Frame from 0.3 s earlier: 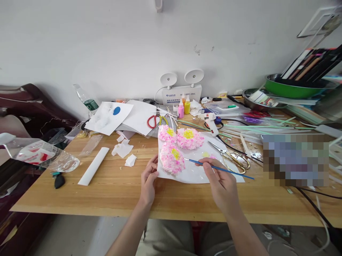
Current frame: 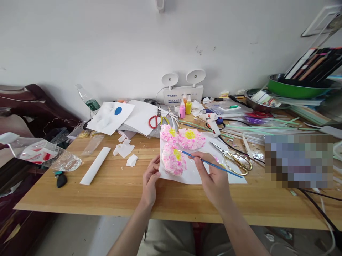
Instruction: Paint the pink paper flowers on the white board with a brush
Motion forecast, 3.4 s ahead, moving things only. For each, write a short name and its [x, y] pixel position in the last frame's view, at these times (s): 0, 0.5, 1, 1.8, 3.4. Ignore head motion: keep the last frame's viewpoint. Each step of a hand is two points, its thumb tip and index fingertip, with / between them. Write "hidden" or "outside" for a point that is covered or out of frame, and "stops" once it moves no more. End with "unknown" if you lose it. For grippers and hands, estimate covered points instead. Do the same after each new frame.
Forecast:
blue paintbrush: [212, 164] [210, 163] [207, 160] [211, 165] [289, 212]
left hand: [160, 172]/[161, 176] [160, 173]/[161, 176] [161, 173]/[162, 177] [161, 173]/[162, 176] [149, 179]/[149, 176]
right hand: [196, 161]/[190, 158] [193, 160]/[187, 158] [190, 157]/[184, 157] [193, 160]/[187, 160] [266, 195]/[259, 190]

